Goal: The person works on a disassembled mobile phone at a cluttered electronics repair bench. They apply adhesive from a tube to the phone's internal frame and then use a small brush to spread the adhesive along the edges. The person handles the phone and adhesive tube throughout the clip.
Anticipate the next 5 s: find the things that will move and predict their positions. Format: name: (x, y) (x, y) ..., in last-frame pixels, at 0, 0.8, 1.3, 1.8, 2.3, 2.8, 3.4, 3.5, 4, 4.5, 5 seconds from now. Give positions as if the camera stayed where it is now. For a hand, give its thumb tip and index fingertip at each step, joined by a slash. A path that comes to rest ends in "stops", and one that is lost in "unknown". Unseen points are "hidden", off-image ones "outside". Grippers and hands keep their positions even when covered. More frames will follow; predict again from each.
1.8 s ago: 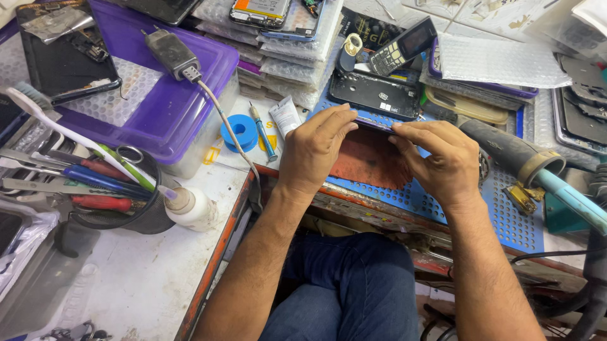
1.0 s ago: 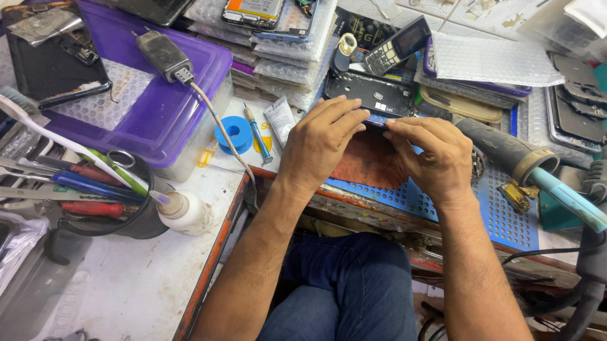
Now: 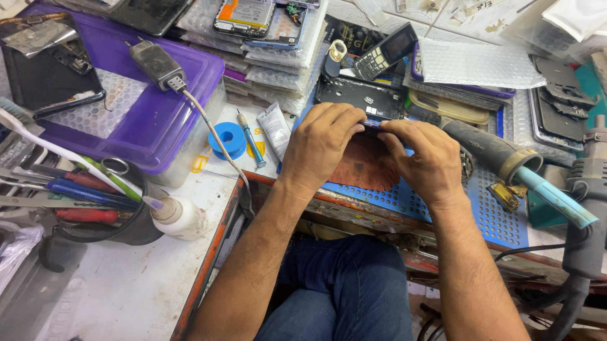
right hand: (382, 135)/(385, 123) (375, 135)/(370, 123) (375, 135)/(370, 121) (374, 136)/(370, 122) (375, 136)/(371, 124) (376, 135)/(370, 123) (376, 136)/(370, 123) (377, 136)/(372, 124) (386, 140)/(392, 120) (397, 147)/(433, 95) (398, 151)/(415, 101)

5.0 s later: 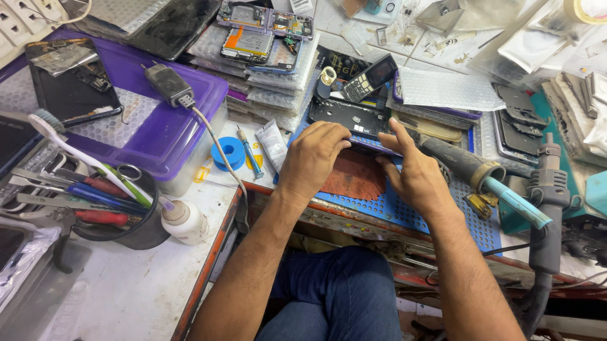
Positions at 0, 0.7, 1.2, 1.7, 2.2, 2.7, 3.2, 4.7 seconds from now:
purple-edged smartphone without back cover: (363, 145) (358, 146) (372, 151) (379, 151) (396, 148) (374, 162) (376, 168) (384, 168)
left hand: (350, 144)/(346, 135) (349, 147)/(330, 102) (358, 150)/(356, 126) (372, 149)/(362, 122) (377, 160)/(373, 143) (361, 166)/(363, 155) (373, 175)/(373, 157) (377, 169)/(375, 161)
right hand: (382, 164)/(395, 120) (377, 161)/(379, 144) (390, 166)/(389, 144) (392, 167)/(392, 147) (378, 159)/(373, 153) (392, 169)/(404, 143) (390, 175)/(397, 161) (403, 174)/(415, 161)

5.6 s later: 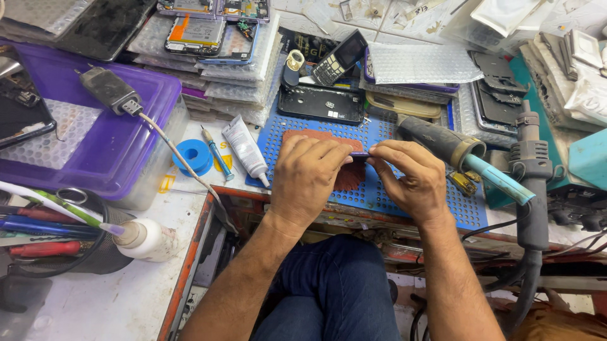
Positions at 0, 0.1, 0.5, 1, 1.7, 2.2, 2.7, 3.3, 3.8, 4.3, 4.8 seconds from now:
purple-edged smartphone without back cover: (358, 156) (357, 155) (354, 156) (339, 153) (311, 152) (308, 150) (329, 152) stops
left hand: (350, 160)/(348, 150) (351, 158)/(349, 151) (349, 159)/(347, 154) (325, 157)/(323, 143) (297, 150)/(290, 138) (300, 151)/(296, 138) (310, 153)/(311, 140) stops
right hand: (371, 157)/(374, 149) (372, 158)/(371, 148) (361, 159)/(365, 149) (353, 157)/(356, 142) (328, 157)/(329, 140) (319, 152)/(318, 144) (362, 160)/(368, 144) (363, 158)/(367, 145) (363, 157)/(368, 144) (361, 157)/(366, 145) (361, 157)/(361, 148)

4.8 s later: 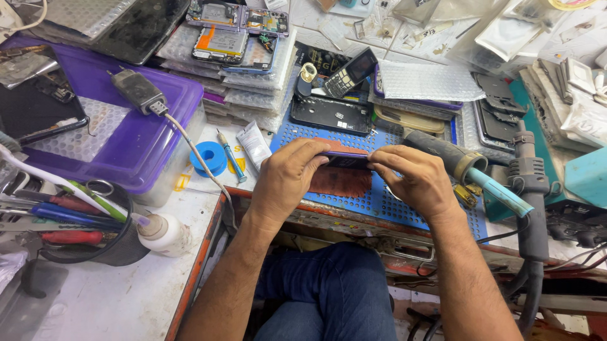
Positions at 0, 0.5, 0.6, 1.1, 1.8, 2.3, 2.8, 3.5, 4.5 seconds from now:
purple-edged smartphone without back cover: (343, 159) (344, 159) (344, 159) (347, 160) (362, 165) (361, 169) (355, 167) (364, 169) (329, 163)
left hand: (328, 160)/(327, 147) (327, 159)/(326, 146) (327, 160)/(327, 147) (326, 160)/(326, 148) (346, 175)/(345, 146) (352, 179)/(355, 158) (363, 175)/(349, 143) (371, 177)/(359, 135) (341, 178)/(348, 164)
right hand: (373, 166)/(373, 157) (373, 165)/(373, 157) (373, 165)/(373, 157) (367, 168)/(376, 136) (360, 174)/(373, 159) (358, 176)/(367, 159) (370, 175)/(376, 159) (392, 174)/(391, 162) (376, 185)/(376, 179)

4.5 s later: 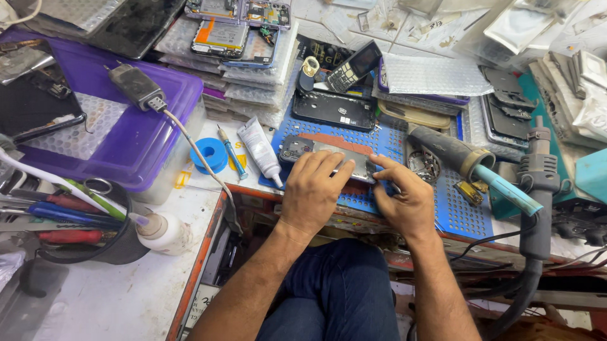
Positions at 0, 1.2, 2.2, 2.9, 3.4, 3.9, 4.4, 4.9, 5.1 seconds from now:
white adhesive tube: (260, 149) (260, 149) (372, 221) (408, 267) (414, 251) (405, 167) (382, 156) stops
small white tube cap: (278, 181) (278, 181) hidden hidden (354, 253) (327, 203) stops
left hand: (342, 175)/(350, 161) (352, 201)/(356, 175) (336, 255)/(330, 236) (361, 271)/(355, 256) (358, 258)/(358, 242) (321, 200)/(312, 187) stops
right hand: (378, 182)/(378, 176) (399, 187)/(403, 172) (356, 244)/(364, 209) (403, 272)/(399, 256) (405, 258)/(419, 244) (378, 174)/(393, 159) (360, 170)/(370, 135) (359, 170)/(368, 153) (356, 171)/(365, 140)

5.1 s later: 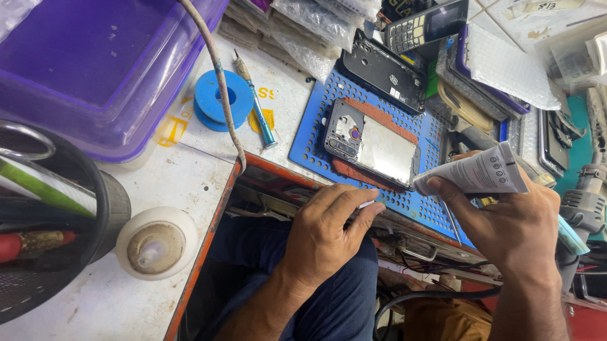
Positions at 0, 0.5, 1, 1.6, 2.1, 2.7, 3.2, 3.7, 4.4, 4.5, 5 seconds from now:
white adhesive tube: (470, 173) (469, 171) (512, 235) (422, 261) (422, 260) (423, 261) (447, 278) (433, 281) hidden hidden hidden
small white tube cap: (366, 204) (366, 205) (369, 215) (371, 254) (370, 255) (370, 256) (379, 264) (373, 259) hidden hidden hidden
left hand: (382, 209)/(374, 194) (380, 211)/(374, 194) (378, 222)/(379, 203) (385, 259)/(389, 249) (385, 261)/(389, 251) (387, 262)/(389, 251) (396, 268)/(385, 261) (409, 292)/(402, 269) (392, 288)/(401, 254) (393, 286)/(399, 252) (321, 239)/(319, 223)
right hand: (431, 183)/(462, 146) (433, 187)/(465, 145) (504, 225)/(507, 215) (439, 261)/(420, 248) (438, 261)/(419, 249) (435, 260)/(414, 249) (444, 273)/(439, 260) (430, 279)/(433, 262) (431, 290)/(440, 272) (414, 274)/(428, 254) (259, 145)/(273, 125)

